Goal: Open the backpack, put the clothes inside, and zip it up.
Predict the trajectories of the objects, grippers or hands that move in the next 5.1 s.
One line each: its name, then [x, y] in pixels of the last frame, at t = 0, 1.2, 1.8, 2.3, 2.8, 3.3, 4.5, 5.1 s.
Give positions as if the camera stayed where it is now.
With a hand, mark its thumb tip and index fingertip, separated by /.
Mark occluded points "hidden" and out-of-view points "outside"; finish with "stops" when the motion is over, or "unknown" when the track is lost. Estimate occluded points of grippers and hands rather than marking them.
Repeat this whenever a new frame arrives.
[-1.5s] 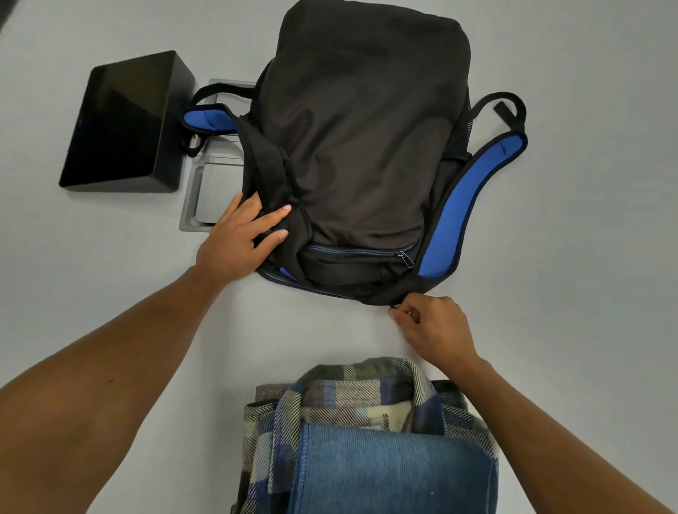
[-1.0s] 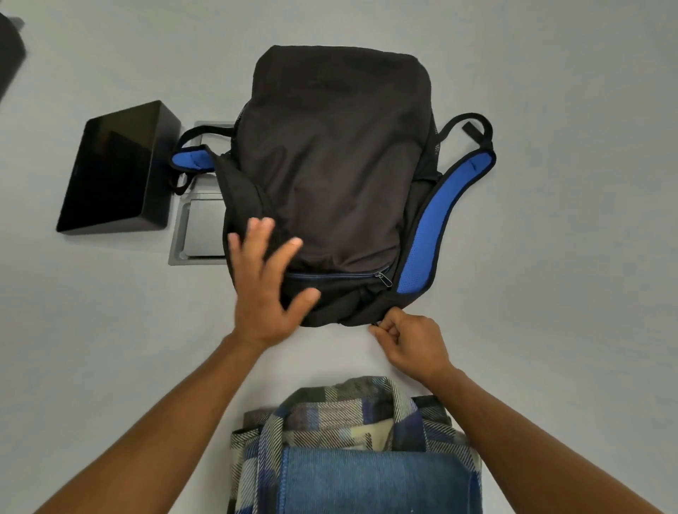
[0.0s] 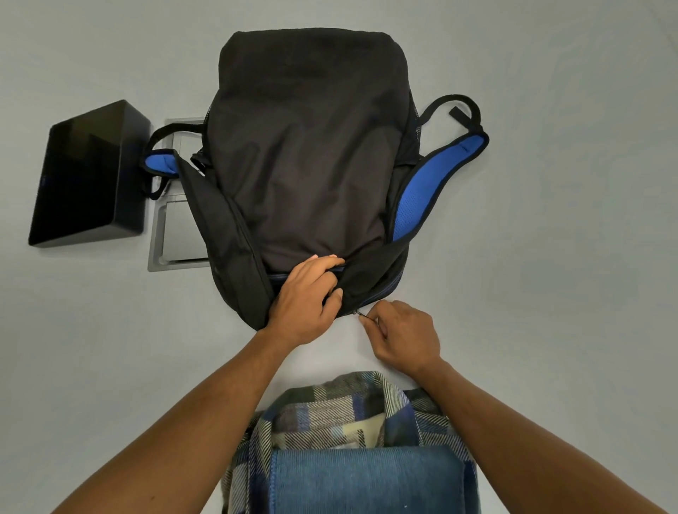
black backpack with blue straps: [307, 175] [307, 174] [305, 174] [306, 179] [313, 184] [314, 186] [307, 159] [335, 115]
folded plaid shirt and blue cloth stack: [352, 459] [352, 459] [352, 459] [352, 459] [352, 459] [351, 470] [364, 440] [388, 307]
left hand: [337, 286]/[328, 294] [332, 284]/[327, 289] [332, 285]/[328, 289] [335, 285]/[330, 288] [339, 309]/[358, 284] [277, 326]/[306, 286] [280, 141]/[284, 115] [316, 40]/[333, 14]
right hand: [363, 315]/[374, 322] [419, 231]/[425, 233] [435, 206]/[430, 206] [401, 313]/[407, 307] [378, 492]/[367, 377] outside/[355, 390] [411, 507]/[396, 435] [459, 345]/[436, 287]

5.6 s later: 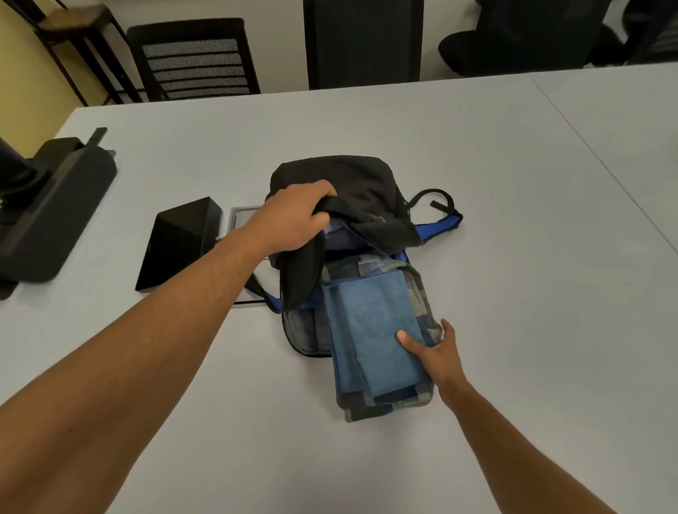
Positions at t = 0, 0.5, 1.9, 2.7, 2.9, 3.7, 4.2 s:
folded plaid shirt and blue cloth stack: [378, 334] [377, 332] [364, 296] [364, 310] [365, 312] [363, 321] [358, 311]
left hand: [324, 211]/[334, 201] [325, 215]/[333, 204] [329, 202]/[343, 193] [326, 217]/[339, 209] [326, 215]/[337, 208] [324, 225]/[356, 208] [343, 190]/[346, 185]
right hand: [396, 333]/[433, 317] [387, 356]/[401, 356] [372, 307]/[389, 293] [383, 295]/[414, 284] [374, 281]/[395, 274] [366, 291]/[381, 275] [368, 295]/[377, 279]

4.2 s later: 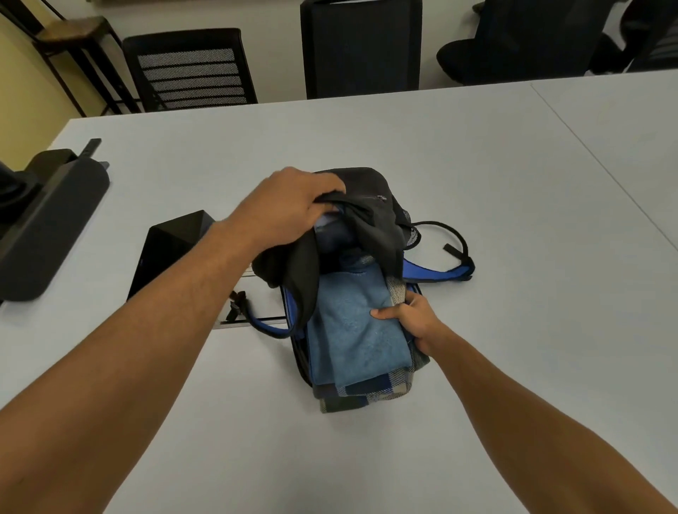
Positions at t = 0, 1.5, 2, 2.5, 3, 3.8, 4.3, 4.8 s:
black backpack with blue straps: [344, 238] [341, 261] [336, 255] [342, 274] [345, 275] [346, 283] [351, 281] [341, 287]
left hand: [341, 209]/[344, 203] [362, 251]/[372, 246] [375, 290]/[386, 284] [374, 360]/[386, 332] [379, 388]/[385, 348] [356, 331]/[355, 333] [379, 276]/[378, 252] [373, 285]/[365, 261]
right hand: [369, 317]/[378, 298] [364, 336]/[395, 346] [359, 321]/[383, 304] [431, 344]/[450, 326] [451, 335]/[459, 319] [364, 314]/[362, 282] [376, 325]/[373, 302] [423, 272]/[412, 264]

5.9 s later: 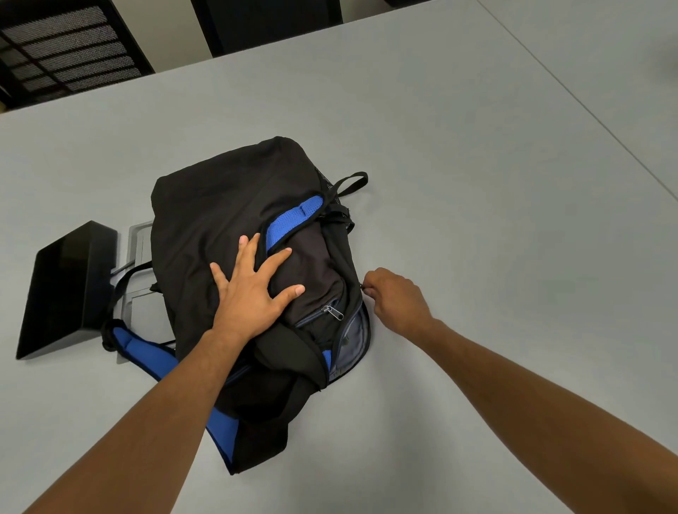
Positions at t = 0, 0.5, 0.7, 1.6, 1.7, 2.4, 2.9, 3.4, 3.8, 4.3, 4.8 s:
black backpack with blue straps: [254, 284] [255, 284] [256, 285] [257, 280] [256, 279] [256, 279] [255, 279] [249, 290] [243, 292] [226, 294] [237, 285]
left hand: [301, 285]/[286, 249] [303, 285]/[288, 250] [304, 286]/[290, 250] [358, 307]/[365, 310] [357, 308]/[362, 311] [362, 307]/[369, 306] [372, 321]/[379, 314] [269, 442]/[229, 414] [221, 458]/[198, 467] [240, 328]/[213, 324] [245, 343]/[237, 355]
right hand: [373, 286]/[369, 291] [382, 363]/[374, 356] [389, 378]/[377, 365] [377, 348]/[377, 347] [379, 349]/[379, 350] [344, 410]/[341, 403] [349, 392]/[353, 377] [316, 390]/[324, 321] [315, 357]/[319, 302] [258, 405]/[256, 317] [273, 340]/[268, 314]

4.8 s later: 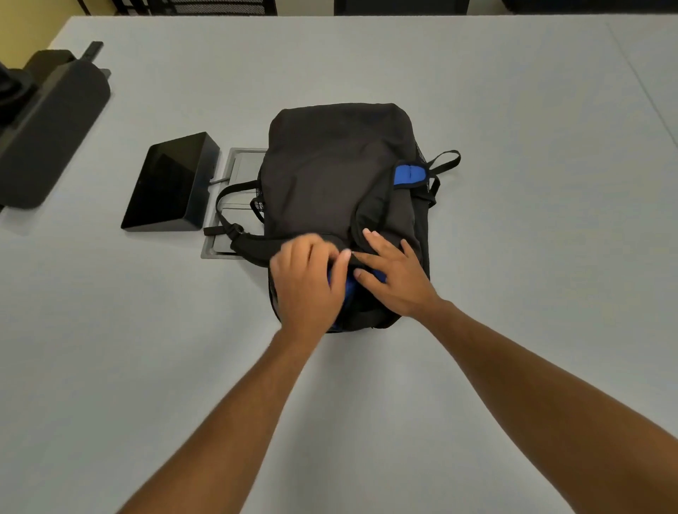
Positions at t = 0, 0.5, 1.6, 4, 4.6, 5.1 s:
left hand: [347, 261]/[334, 270] [400, 327]/[386, 329] [356, 337]/[354, 338] unknown
right hand: [356, 271]/[351, 252] [364, 274]/[356, 251] [372, 282]/[369, 257] [315, 289]/[329, 253] [263, 277]/[271, 236] [273, 289]/[273, 249]

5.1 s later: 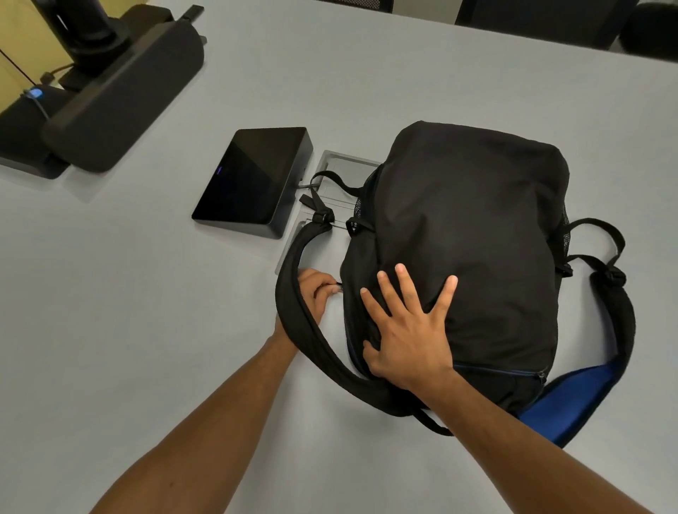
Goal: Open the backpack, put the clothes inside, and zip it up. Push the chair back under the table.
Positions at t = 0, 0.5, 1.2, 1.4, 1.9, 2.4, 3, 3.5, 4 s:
left hand: [331, 284]/[333, 287] [335, 240]/[334, 240] [277, 325]/[285, 309] [280, 370]/[273, 343] outside/[296, 459] outside unknown
right hand: [363, 340]/[369, 288] [365, 341]/[370, 291] [367, 340]/[384, 307] [373, 369]/[399, 330] outside/[503, 446] outside unknown

